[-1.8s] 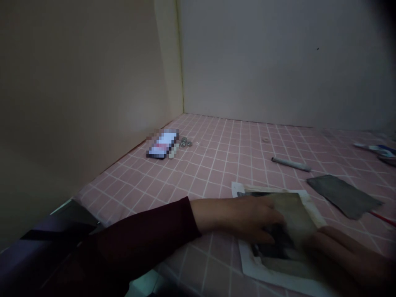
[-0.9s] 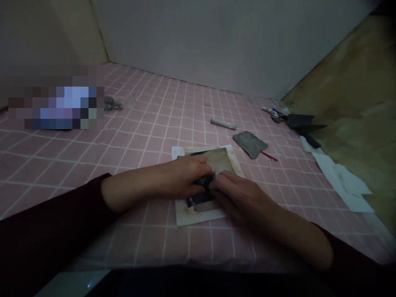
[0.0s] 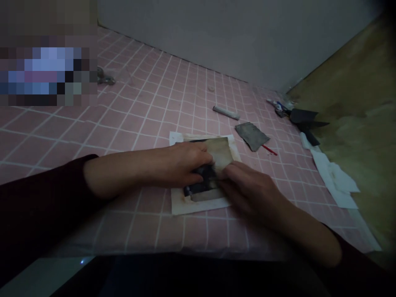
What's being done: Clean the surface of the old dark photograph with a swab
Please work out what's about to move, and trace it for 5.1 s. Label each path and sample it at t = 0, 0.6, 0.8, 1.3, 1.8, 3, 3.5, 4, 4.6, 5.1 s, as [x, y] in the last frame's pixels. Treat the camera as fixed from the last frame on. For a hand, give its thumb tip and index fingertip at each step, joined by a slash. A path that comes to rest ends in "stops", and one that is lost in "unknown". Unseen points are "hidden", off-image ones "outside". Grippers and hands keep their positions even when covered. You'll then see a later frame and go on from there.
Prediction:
small stained cotton swab: hidden [210, 175] [210, 174] [209, 173] hidden [238, 174] [245, 162] [239, 163] [232, 165] [234, 168]
left hand: [199, 177]/[204, 176] [200, 176]/[203, 175] [198, 178]/[204, 175] [199, 177]/[203, 175] [199, 177]/[202, 175] [198, 178]/[206, 175] [199, 177]/[206, 175] [198, 176]/[212, 172] [199, 177]/[212, 172] [198, 177]/[208, 174]
right hand: [221, 180]/[221, 186] [219, 183]/[219, 188] [223, 180]/[224, 186] [221, 182]/[221, 187] [224, 181]/[222, 187] [239, 175]/[239, 169] [246, 160]/[240, 155] [238, 166]/[237, 158] [236, 171]/[231, 161] [239, 171]/[236, 168]

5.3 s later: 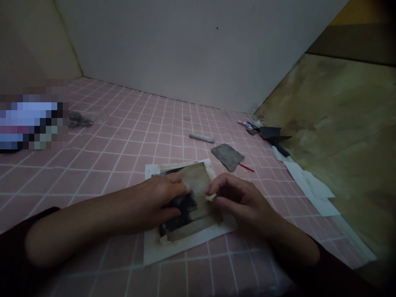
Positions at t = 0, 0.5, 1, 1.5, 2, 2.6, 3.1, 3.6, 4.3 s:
small stained cotton swab: [211, 197] [216, 195] [214, 196] [195, 210] hidden hidden [190, 207] hidden hidden
left hand: [177, 211]/[188, 205] [177, 211]/[190, 204] [177, 210]/[189, 203] [177, 211]/[188, 204] [178, 211]/[183, 206] [178, 210]/[180, 209] [175, 212]/[180, 209] [175, 210]/[184, 207] [175, 211]/[178, 209]
right hand: [213, 200]/[212, 196] [215, 197]/[215, 193] [213, 197]/[215, 195] [200, 215]/[199, 213] [194, 216]/[192, 221] [197, 216]/[198, 224] [197, 215]/[198, 223] [198, 209]/[197, 215] [198, 213]/[198, 220]

